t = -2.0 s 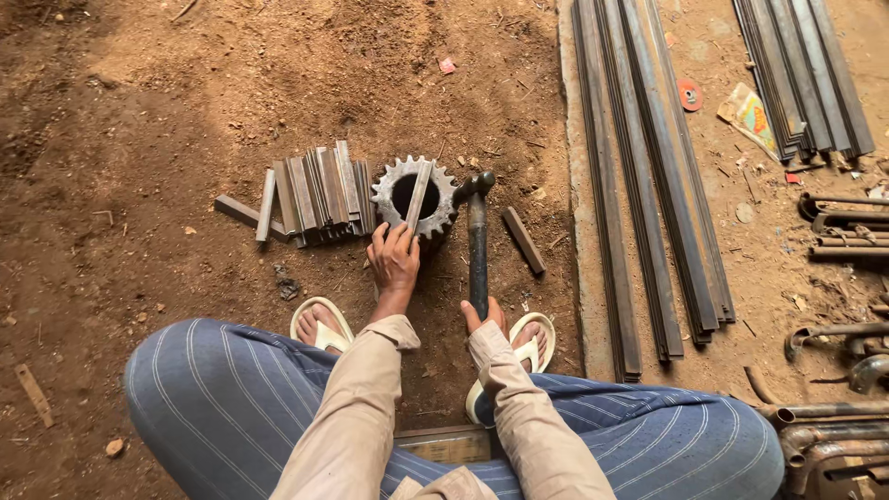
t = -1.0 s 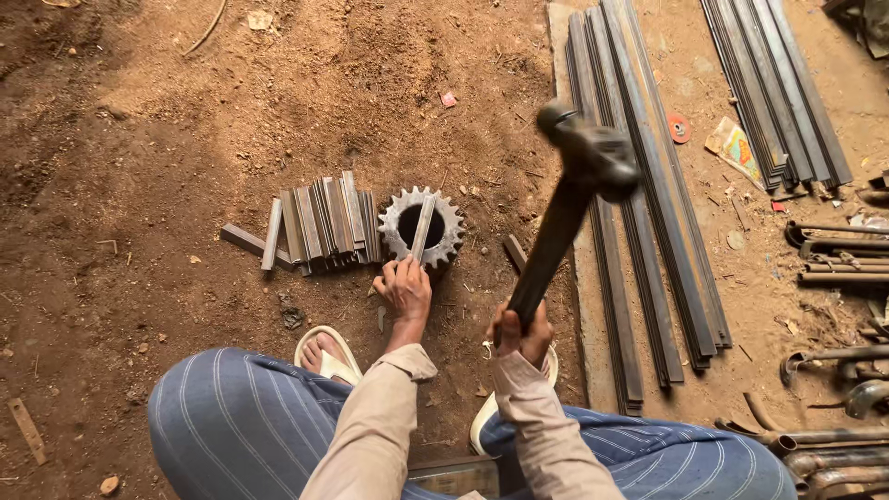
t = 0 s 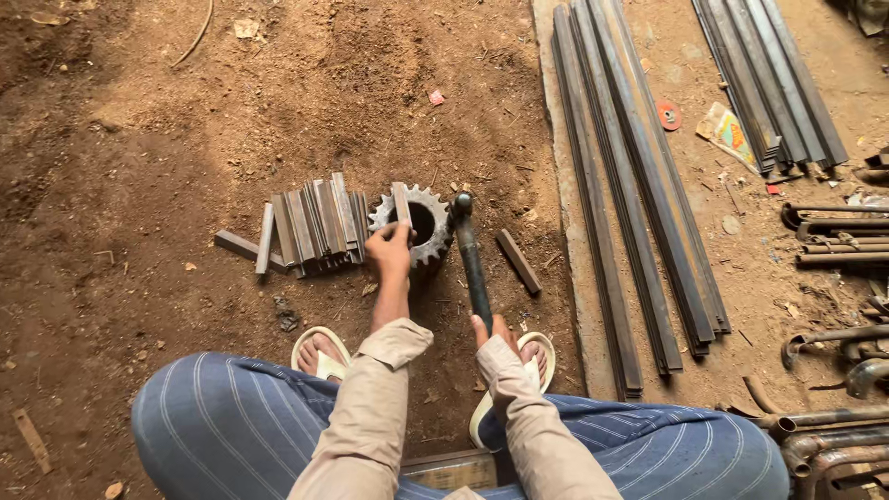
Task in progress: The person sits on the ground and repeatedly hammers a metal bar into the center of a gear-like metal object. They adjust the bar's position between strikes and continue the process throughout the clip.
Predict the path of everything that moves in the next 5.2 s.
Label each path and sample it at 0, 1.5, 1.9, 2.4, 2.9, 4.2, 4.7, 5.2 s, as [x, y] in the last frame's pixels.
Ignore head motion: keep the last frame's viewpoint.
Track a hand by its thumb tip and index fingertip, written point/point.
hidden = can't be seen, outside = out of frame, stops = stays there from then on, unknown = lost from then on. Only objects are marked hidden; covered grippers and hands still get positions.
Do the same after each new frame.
ball-peen hammer: [471, 261] [458, 239] [482, 247] [476, 198] [458, 267] [466, 274] stops
short angle iron bar: [403, 212] [417, 228] [418, 222] [424, 222] [426, 227] [399, 214] [408, 206] [401, 207]
left hand: [405, 223]/[404, 225] [421, 264]/[413, 252] [424, 266]/[417, 252] [442, 273]/[422, 250] [432, 263]/[420, 250] [396, 238]/[396, 243] [408, 201]/[406, 211] [400, 206]/[402, 220]
right hand: [477, 318]/[487, 325] [456, 304]/[471, 301] [465, 325]/[481, 320] [483, 285]/[470, 288] [461, 328]/[468, 337] [483, 324]/[481, 352] stops

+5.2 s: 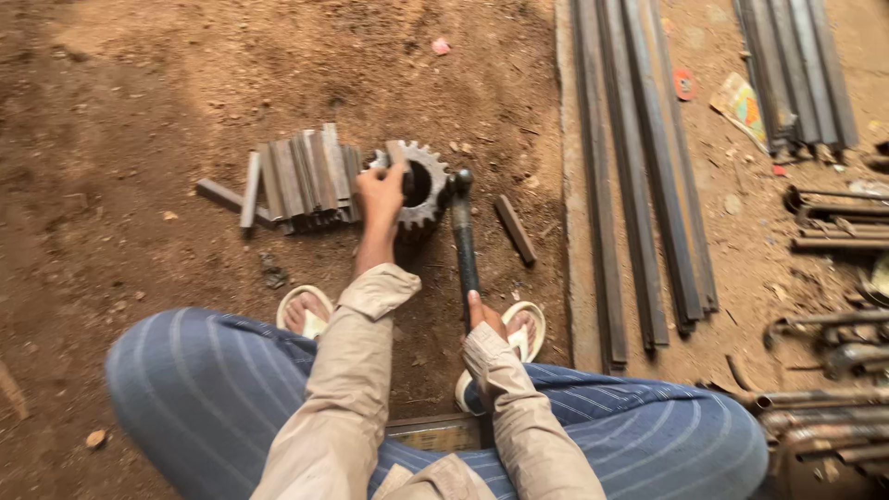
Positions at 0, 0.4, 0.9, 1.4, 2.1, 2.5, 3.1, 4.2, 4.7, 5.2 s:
ball-peen hammer: [464, 240] [453, 234] [429, 245] [408, 249] [398, 256] [419, 255] [452, 244] [446, 258] [459, 253] [464, 257]
short angle iron bar: [399, 167] [405, 160] [514, 222] [510, 234] [501, 224] [518, 235] stops
short angle iron bar: [321, 171] [321, 171] [321, 171] [321, 171] [321, 171] [321, 171] [329, 165] [313, 169] [411, 241] [406, 231]
left hand: [398, 166]/[399, 181] [398, 168]/[398, 181] [509, 231]/[507, 234] [511, 255]/[512, 257] [530, 251]/[520, 248] [595, 233]/[594, 230] [337, 195]/[322, 206] [298, 171]/[285, 180] [392, 265]/[389, 265] [410, 252]/[390, 249]
right hand: [476, 294]/[468, 325] [463, 294]/[461, 320] [440, 307]/[459, 315] [424, 324]/[450, 321] [431, 331]/[450, 328] [435, 328]/[447, 327] [471, 297]/[465, 311] [459, 315]/[468, 321] stops

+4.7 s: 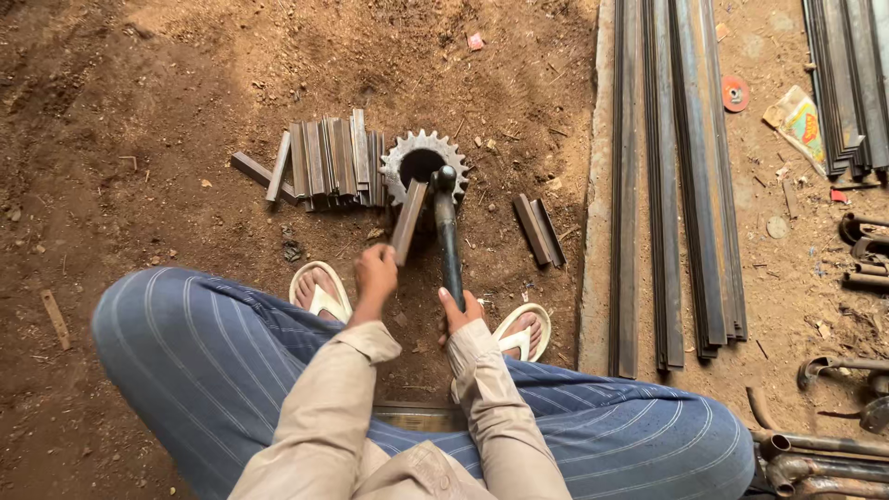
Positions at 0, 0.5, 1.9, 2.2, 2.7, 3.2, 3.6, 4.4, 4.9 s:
ball-peen hammer: [449, 236] [456, 242] [436, 238] [487, 210] [435, 235] [476, 189] [438, 230] [451, 228] [493, 215]
short angle iron bar: [408, 222] [409, 214] [412, 221] [411, 222] [403, 223] [407, 223] [410, 224] [393, 199] [415, 221]
left hand: [388, 244]/[387, 245] [411, 236]/[395, 232] [421, 240]/[404, 243] [424, 248]/[403, 238] [411, 242]/[397, 240] [412, 244]/[402, 243] [421, 240]/[409, 245] [409, 217]/[404, 215] [421, 239]/[406, 234]
right hand: [442, 292]/[444, 305] [448, 296]/[450, 304] [431, 296]/[447, 298] [450, 295]/[461, 295] [425, 303]/[442, 303] [425, 273]/[442, 274] [428, 301]/[447, 297] [433, 286]/[444, 288] [433, 278]/[450, 282]

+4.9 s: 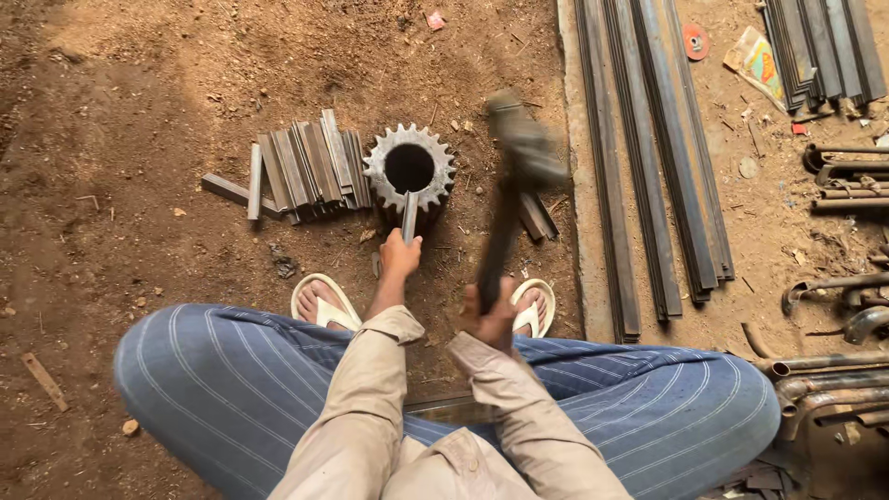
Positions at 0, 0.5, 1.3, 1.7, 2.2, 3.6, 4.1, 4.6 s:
ball-peen hammer: [506, 208] [507, 177] [491, 196] [451, 228] [453, 235] [458, 235] [448, 192] [465, 224]
short angle iron bar: [410, 221] [407, 221] [409, 224] [415, 220] [396, 163] [407, 165] [406, 160] [403, 171]
left hand: [418, 238]/[401, 235] [422, 239]/[404, 236] [419, 241]/[413, 249] [428, 240]/[413, 244] [405, 171]/[411, 174] [416, 207]/[405, 188] [414, 208]/[404, 187] [402, 200]/[395, 183]
right hand: [456, 281]/[471, 282] [479, 281]/[484, 277] [455, 283]/[466, 275] [453, 296]/[468, 297] [451, 301]/[470, 305] [456, 297]/[465, 298] [445, 257]/[456, 266] [461, 286]/[473, 290]

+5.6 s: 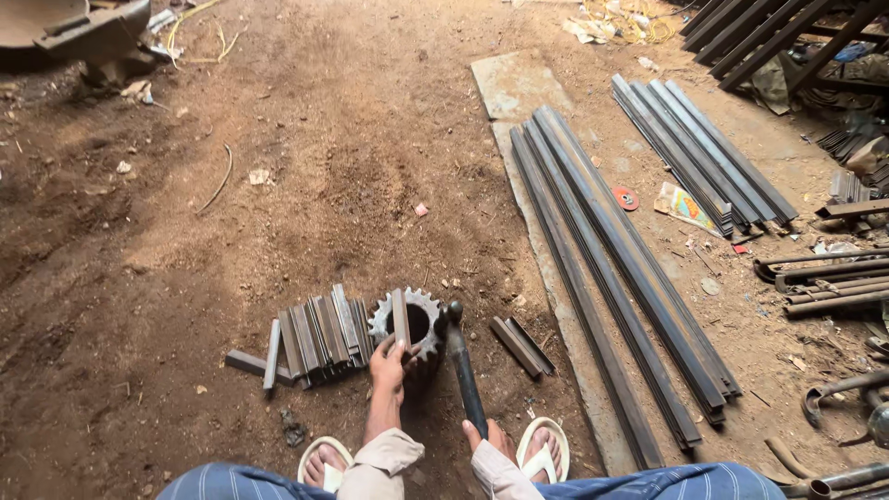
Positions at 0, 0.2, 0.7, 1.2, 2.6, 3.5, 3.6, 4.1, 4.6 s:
ball-peen hammer: [464, 368] [466, 370] [459, 378] [465, 379] [465, 362] [462, 372] [461, 372] [463, 374] [465, 348]
left hand: [401, 342]/[398, 333] [405, 337]/[404, 329] [405, 324]/[408, 321] [410, 339]/[403, 340] [406, 368]/[395, 371] [412, 318]/[414, 323] [412, 317]/[414, 322] [402, 369]/[395, 368] [408, 370]/[400, 363]
right hand: [468, 424]/[481, 438] [468, 424]/[482, 428] [464, 439]/[474, 452] [466, 436]/[475, 451] [468, 424]/[482, 428] [469, 429]/[483, 437] [469, 429]/[484, 438] [468, 431]/[483, 444] [454, 417]/[464, 417]

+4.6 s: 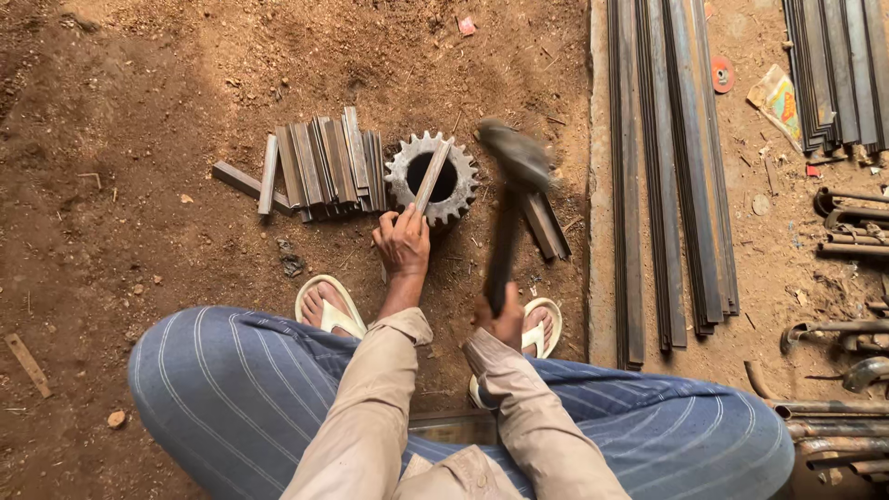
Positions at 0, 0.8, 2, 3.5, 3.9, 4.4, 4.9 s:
ball-peen hammer: [507, 219] [471, 240] [466, 245] [472, 246] [526, 234] [481, 230] [477, 231]
short angle iron bar: [431, 176] [424, 159] [435, 152] [420, 186] [425, 180] [425, 178] [430, 159]
left hand: [423, 220]/[416, 210] [428, 168]/[425, 171] [446, 188]/[442, 181] [422, 225]/[413, 210] [423, 222]/[415, 205] [416, 212]/[412, 203] [427, 148]/[441, 160]
right hand: [478, 291]/[485, 290] [472, 299]/[486, 305] [464, 301]/[475, 310] [467, 306]/[471, 321] [484, 298]/[481, 289] [483, 290]/[490, 296] [482, 289]/[480, 308]

